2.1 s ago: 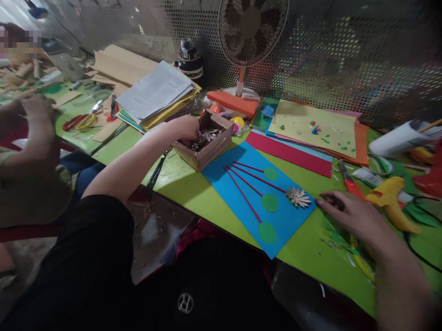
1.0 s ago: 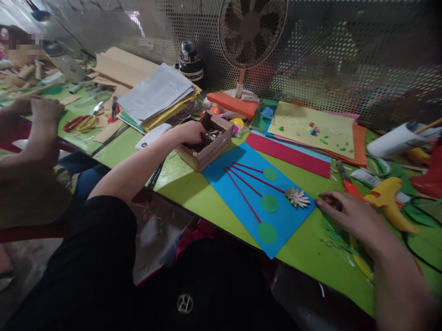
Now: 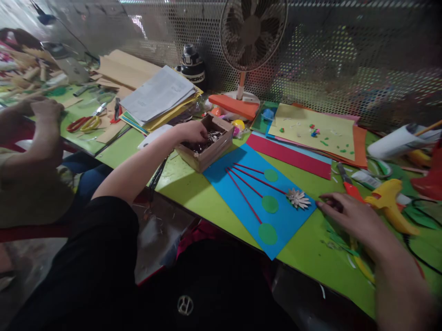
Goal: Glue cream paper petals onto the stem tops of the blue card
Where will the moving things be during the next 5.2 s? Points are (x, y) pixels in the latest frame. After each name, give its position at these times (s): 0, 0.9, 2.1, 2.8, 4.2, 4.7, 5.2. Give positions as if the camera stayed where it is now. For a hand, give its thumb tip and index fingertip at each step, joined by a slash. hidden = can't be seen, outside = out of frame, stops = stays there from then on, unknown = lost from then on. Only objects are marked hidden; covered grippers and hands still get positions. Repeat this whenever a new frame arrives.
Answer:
yellow hot glue gun: (389, 200) (389, 200) (389, 200) (389, 200) hidden (363, 200) (353, 200)
cream paper petal: hidden (270, 162) (316, 191) (307, 191) hidden (294, 187) (295, 189)
right hand: (316, 203)/(320, 202) (321, 199)/(322, 197) (311, 194)/(308, 200) (308, 198)/(297, 193) unknown

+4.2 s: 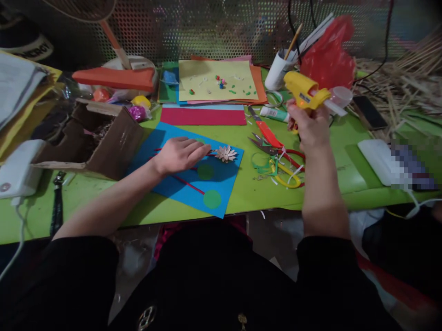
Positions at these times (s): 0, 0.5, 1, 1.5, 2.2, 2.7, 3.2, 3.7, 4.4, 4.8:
yellow hot glue gun: hidden (255, 138) (251, 141) (252, 142) (252, 143) (252, 142) (252, 142) (252, 143) (251, 146) (299, 99)
cream paper petal: hidden (214, 151) (215, 154) (216, 155) (215, 156) (216, 156) (215, 155) (216, 155) (214, 151) (207, 140)
left hand: (208, 153)/(208, 150) (205, 157)/(209, 156) (206, 160)/(210, 159) (207, 160)/(211, 160) (207, 162)/(212, 159) (207, 162)/(212, 160) (207, 162)/(212, 160) (207, 162)/(211, 160) (206, 157)/(210, 153) (205, 146)/(204, 142)

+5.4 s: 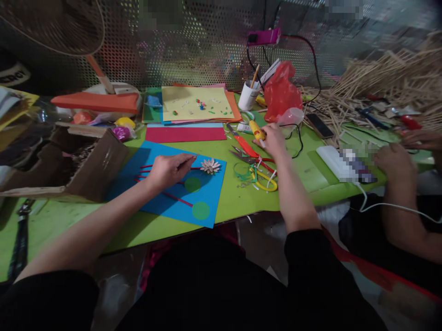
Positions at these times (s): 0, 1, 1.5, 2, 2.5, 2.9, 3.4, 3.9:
blue card with red stems: (174, 182) (174, 182) (174, 182) (174, 182) (179, 180) (180, 179) (181, 173) (182, 173)
cream paper petal: (195, 156) (197, 157) (199, 169) (200, 175) (199, 176) (194, 167) (199, 179) (202, 180)
left hand: (194, 161)/(195, 159) (199, 160)/(197, 163) (202, 173)/(197, 179) (204, 179)/(199, 184) (202, 180)/(197, 185) (197, 169)/(192, 176) (200, 184)/(197, 189) (203, 184)/(201, 189)
right hand: (255, 139)/(259, 133) (260, 145)/(259, 133) (224, 152)/(216, 151) (221, 154)/(215, 154) (221, 167)/(218, 164) (217, 176)/(222, 171) stops

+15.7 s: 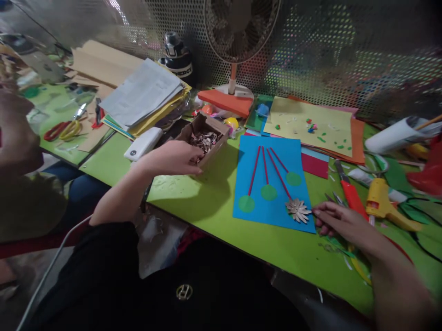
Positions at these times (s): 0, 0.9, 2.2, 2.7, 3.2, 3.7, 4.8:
cream paper petal: hidden hidden hidden hidden hidden (212, 143) (309, 212)
right hand: (310, 212)/(313, 215) (307, 209)/(312, 214) (306, 213)/(310, 213) (307, 211)/(311, 214) (306, 214)/(312, 214) (306, 213)/(310, 214) (305, 221)/(302, 212)

